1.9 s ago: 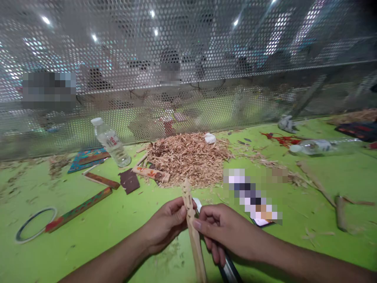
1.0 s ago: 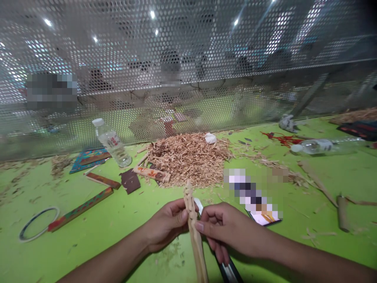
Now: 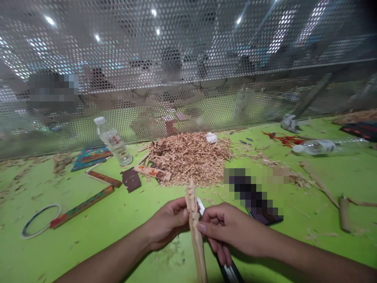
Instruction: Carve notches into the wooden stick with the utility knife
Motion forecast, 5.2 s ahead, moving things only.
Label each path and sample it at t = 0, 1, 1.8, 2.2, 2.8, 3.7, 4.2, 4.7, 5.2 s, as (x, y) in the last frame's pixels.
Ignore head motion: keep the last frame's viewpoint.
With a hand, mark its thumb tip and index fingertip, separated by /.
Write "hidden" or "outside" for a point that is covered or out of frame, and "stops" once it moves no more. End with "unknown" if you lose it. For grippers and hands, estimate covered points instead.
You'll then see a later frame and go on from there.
ornately carved wooden stick: (196, 233) (196, 233) (196, 233) (201, 233) (190, 233) (201, 232) (251, 187) (281, 160) (261, 155)
left hand: (191, 216)/(198, 211) (192, 214)/(200, 209) (193, 212)/(202, 206) (192, 210)/(202, 205) (193, 208)/(201, 206) (193, 207)/(203, 204) (192, 206)/(200, 207) stops
right hand: (191, 230)/(205, 237) (191, 231)/(201, 233) (190, 230)/(201, 229) (194, 228)/(201, 227) (203, 221)/(193, 219) (200, 205)/(201, 218) unknown

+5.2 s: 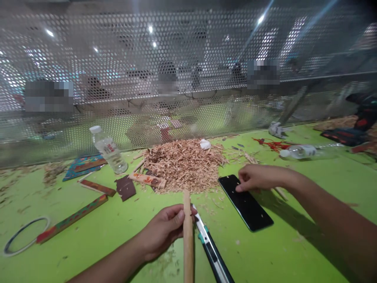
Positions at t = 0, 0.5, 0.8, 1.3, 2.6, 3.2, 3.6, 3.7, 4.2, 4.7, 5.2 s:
wooden stick with small notches: (188, 242) (189, 244) (189, 243) (189, 243) (188, 243) (188, 244) (190, 243) (191, 244) (186, 243) (188, 245) (219, 270)
black and teal utility knife: (211, 252) (211, 252) (211, 252) (211, 252) (211, 252) (210, 250) (222, 228) (228, 225) (233, 217) (231, 226) (229, 256)
left hand: (187, 213)/(195, 213) (188, 213)/(196, 214) (188, 213)/(196, 214) (188, 213)/(196, 214) (188, 213)/(196, 214) (187, 215)/(195, 215) (189, 224)/(192, 220) (189, 225)/(190, 222) (187, 211)/(189, 216) (189, 215)/(191, 211) (199, 223)/(198, 228)
right hand: (239, 186)/(240, 182) (240, 186)/(240, 182) (239, 179)/(239, 175) (233, 190)/(232, 187) (221, 169)/(220, 167) (207, 251)/(217, 254) (214, 222)/(219, 226) (217, 217)/(221, 220) (225, 216)/(225, 218) (218, 228)/(221, 230) (223, 272)/(229, 272)

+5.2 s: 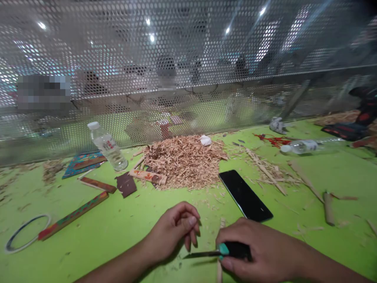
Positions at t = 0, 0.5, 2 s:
wooden stick with small notches: (220, 263) (210, 256) (187, 239)
black and teal utility knife: (232, 250) (232, 236) (228, 221)
left hand: (200, 218)/(199, 223) (211, 278)/(206, 264) (199, 225)/(195, 225)
right hand: (225, 265)/(230, 264) (216, 243)/(220, 247) (216, 219)/(219, 229)

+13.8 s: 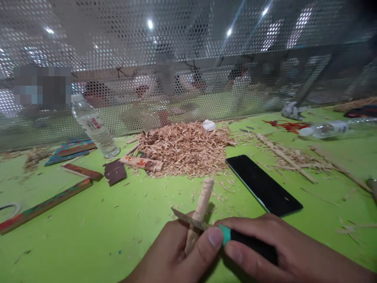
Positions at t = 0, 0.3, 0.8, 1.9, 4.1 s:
wooden stick with small notches: (195, 228) (189, 221) (188, 220) (194, 229) (190, 230)
black and teal utility knife: (236, 238) (236, 234) (235, 236) (234, 245) (251, 216)
left hand: (223, 229)/(221, 248) (218, 228)/(210, 227) (231, 240)/(209, 230) (228, 240)/(237, 263) (248, 263)/(226, 223)
right hand: (216, 252)/(218, 263) (215, 243)/(218, 256) (214, 252)/(218, 263) (216, 258)/(210, 268) (227, 213)/(219, 204)

